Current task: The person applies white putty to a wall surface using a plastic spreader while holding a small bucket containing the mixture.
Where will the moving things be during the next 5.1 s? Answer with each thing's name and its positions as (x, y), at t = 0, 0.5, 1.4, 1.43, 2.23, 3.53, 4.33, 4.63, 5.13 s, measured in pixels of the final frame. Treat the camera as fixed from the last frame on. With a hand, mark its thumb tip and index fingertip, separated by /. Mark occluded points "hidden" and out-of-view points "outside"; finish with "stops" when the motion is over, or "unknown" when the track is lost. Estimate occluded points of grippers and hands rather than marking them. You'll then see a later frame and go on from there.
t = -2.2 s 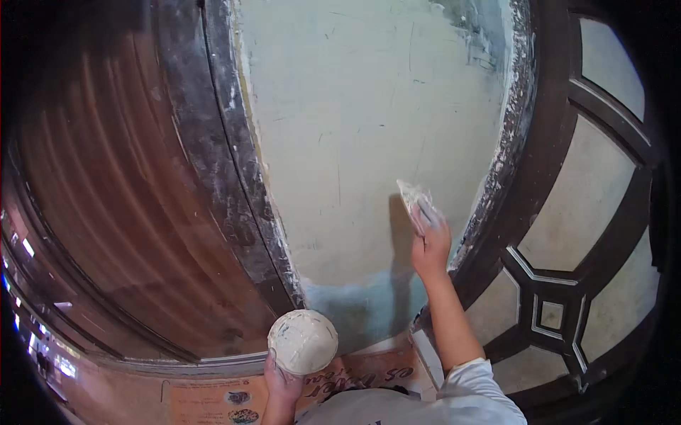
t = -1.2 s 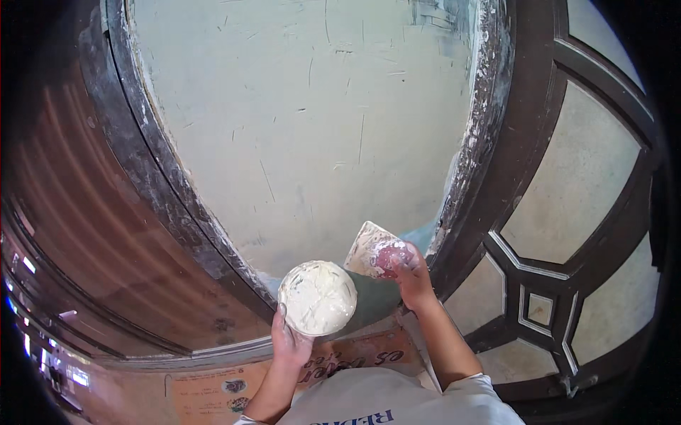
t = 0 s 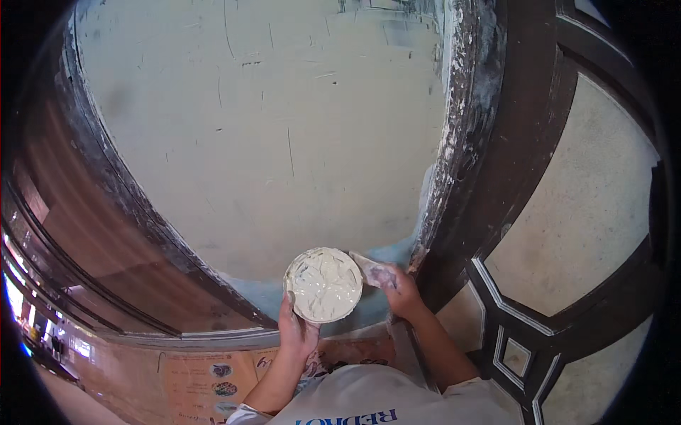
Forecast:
small round bucket of white putty: (323, 285) (334, 287) (337, 292) (336, 292) (295, 288) (275, 289) (280, 296) stops
putty-covered red plastic spreader: (370, 270) (387, 280) (380, 272) (383, 272) (339, 267) (349, 264) (417, 170) (392, 9) (396, 55)
left hand: (287, 290)/(304, 275) (298, 295)/(313, 281) (304, 301)/(318, 287) (303, 301)/(318, 287) (259, 299)/(278, 284) (239, 297)/(266, 282) (244, 304)/(267, 287) stops
right hand: (379, 280)/(377, 266) (392, 283)/(390, 271) (391, 282)/(389, 269) (393, 279)/(391, 266) (358, 285)/(344, 273) (357, 274)/(361, 262) (433, 197)/(428, 175) (413, 50)/(389, 11) (397, 86)/(381, 54)

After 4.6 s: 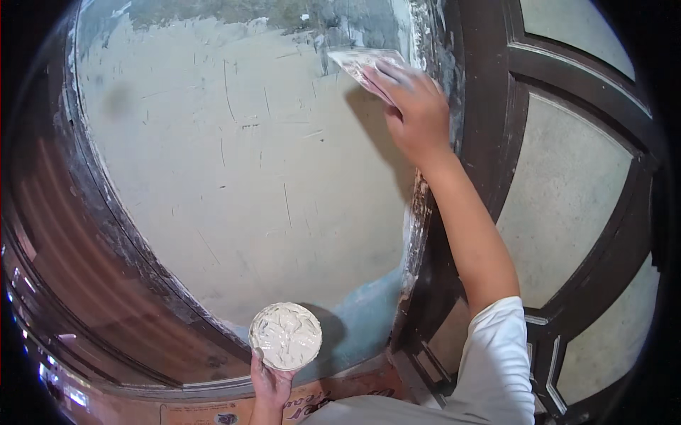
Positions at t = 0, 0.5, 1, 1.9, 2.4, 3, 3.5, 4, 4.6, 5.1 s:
small round bucket of white putty: (285, 336) (285, 336) (285, 337) (282, 338) (283, 342) (270, 354) (257, 364) (257, 347) (248, 340) (253, 339)
putty-covered red plastic spreader: (368, 69) (372, 108) (377, 239) (365, 284) (268, 96) (330, 168) (342, 316) (310, 308) (286, 326) (289, 315)
left hand: (254, 349)/(271, 330) (254, 348)/(272, 331) (255, 348)/(272, 332) (252, 349)/(268, 332) (254, 353)/(270, 336) (240, 368)/(255, 349) (227, 374)/(242, 357) (224, 354)/(242, 339) (217, 349)/(233, 333) (220, 348)/(234, 332)
right hand: (387, 103)/(367, 72) (375, 135)/(360, 110) (373, 251)/(369, 233) (372, 297)/(362, 282) (281, 140)/(259, 116) (341, 211)/(318, 188) (345, 324)/(336, 312) (324, 312)/(322, 302) (300, 337)/(289, 325) (296, 328)/(301, 315)

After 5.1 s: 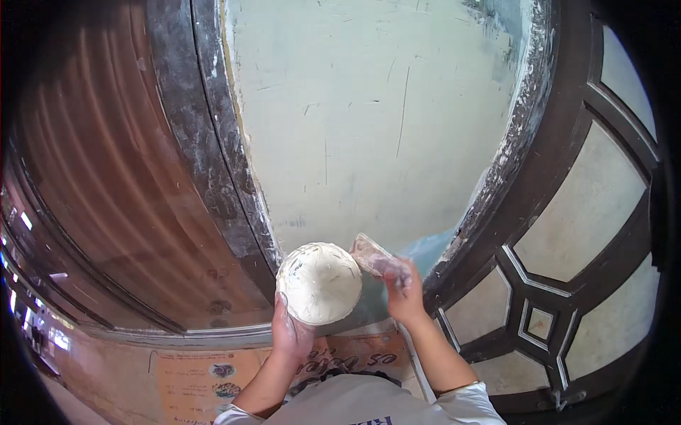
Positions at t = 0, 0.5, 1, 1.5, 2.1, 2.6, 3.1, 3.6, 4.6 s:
small round bucket of white putty: (319, 284) (337, 279) (357, 266) (374, 268) (389, 278) (377, 282) (346, 292) (313, 294) (273, 298)
putty-covered red plastic spreader: (375, 258) (388, 263) (396, 270) (406, 268) (431, 243) (428, 258) (514, 81) outside outside
left hand: (279, 291)/(294, 275) (298, 288)/(313, 271) (325, 281)/(337, 262) (348, 285)/(355, 265) (364, 292)/(368, 276) (349, 296)/(357, 277) (313, 307)/(325, 285) (276, 311)/(291, 289) (238, 309)/(253, 292)
right hand: (383, 272)/(384, 260) (403, 273)/(398, 260) (404, 296)/(389, 290) (415, 292)/(406, 287) (445, 248)/(439, 238) (440, 261)/(436, 252) (522, 110)/(522, 88) outside outside

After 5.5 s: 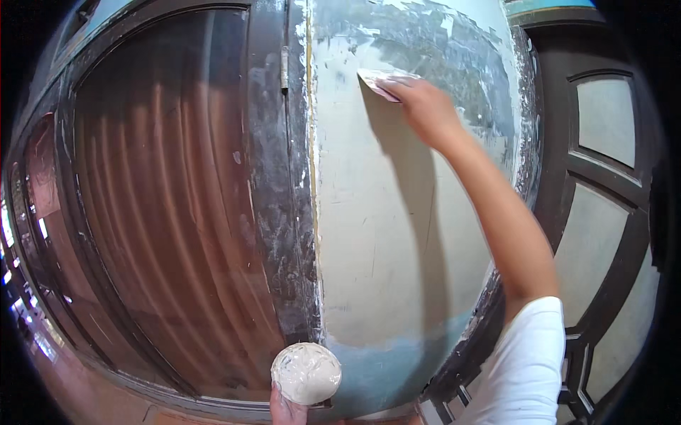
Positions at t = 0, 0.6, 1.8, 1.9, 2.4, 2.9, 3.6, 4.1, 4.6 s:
small round bucket of white putty: (306, 373) (309, 375) (296, 381) (304, 380) (316, 385) (349, 384) (393, 386) (416, 381) (425, 364)
putty-covered red plastic spreader: (382, 83) (396, 72) (401, 308) (434, 231) (398, 349) (490, 182) (490, 239) (457, 333) (461, 321)
left hand: (277, 382)/(286, 370) (287, 386)/(293, 371) (269, 388)/(284, 373) (273, 386)/(288, 372) (285, 391)/(299, 379) (320, 389)/(332, 376) (368, 393)/(375, 381) (395, 389)/(399, 377) (404, 373)/(408, 361)
right hand: (404, 91)/(386, 76) (413, 91)/(392, 76) (409, 329)/(401, 315) (437, 259)/(429, 239) (400, 361)/(397, 349) (492, 214)/(488, 189) (489, 259)/(487, 240) (453, 343)/(451, 332) (470, 324)/(467, 317)

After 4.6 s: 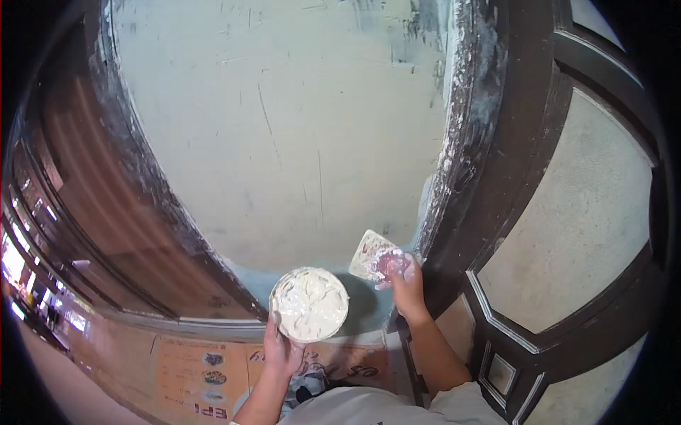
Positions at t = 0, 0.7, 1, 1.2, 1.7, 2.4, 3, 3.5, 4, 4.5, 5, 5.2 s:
small round bucket of white putty: (309, 305) (317, 305) (308, 306) (310, 305) (292, 300) (254, 288) (241, 280) (244, 283) (253, 289) (262, 291) (288, 293) (295, 294)
putty-covered red plastic spreader: (378, 258) (369, 284) (369, 280) (371, 268) (352, 270) (280, 293) (301, 245) (363, 121) (365, 31) (389, 68) (408, 122) (413, 104)
left hand: (272, 311)/(292, 296) (279, 314)/(292, 299) (272, 317)/(285, 300) (274, 315)/(285, 298) (253, 311)/(265, 294) (221, 296)/(236, 278) (206, 289)/(226, 272) (208, 292)/(228, 274) (219, 297)/(238, 279) (229, 298)/(248, 280) (255, 298)/(275, 283) (263, 299)/(281, 285)
right hand: (389, 266)/(390, 255) (376, 293)/(378, 283) (378, 287)/(378, 279) (382, 273)/(382, 268) (369, 285)/(361, 270) (294, 320)/(270, 309) (314, 253)/(317, 240) (375, 139)/(378, 123) (383, 59)/(360, 31) (402, 86)/(387, 56) (412, 147)/(402, 117) (419, 137)/(409, 106)

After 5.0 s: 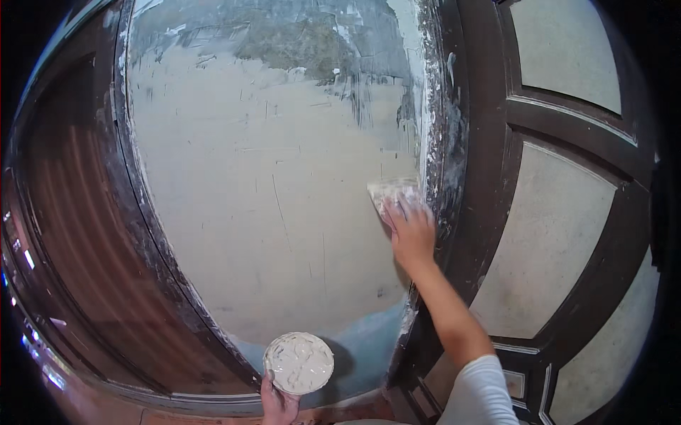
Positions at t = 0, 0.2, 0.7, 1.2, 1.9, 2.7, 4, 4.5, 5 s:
small round bucket of white putty: (298, 362) (304, 362) (314, 365) (325, 364) (320, 378) (261, 398) (237, 400) (230, 398) (236, 380)
putty-covered red plastic spreader: (393, 198) (398, 183) (377, 284) (380, 208) (345, 291) (310, 319) (252, 259) (288, 345) (271, 348)
left hand: (267, 370)/(282, 355) (275, 370)/(289, 355) (287, 374)/(297, 358) (296, 373)/(307, 359) (292, 389)/(304, 374) (234, 409)/(245, 392) (211, 405)/(225, 393) (204, 403)/(216, 391) (205, 384)/(219, 371)
right hand: (397, 219)/(388, 195) (404, 210)/(395, 185) (373, 301)/(368, 287) (383, 240)/(374, 220) (355, 303)/(343, 289) (318, 334)/(304, 321) (257, 290)/(246, 271) (294, 349)/(294, 342) (279, 357)/(281, 345)

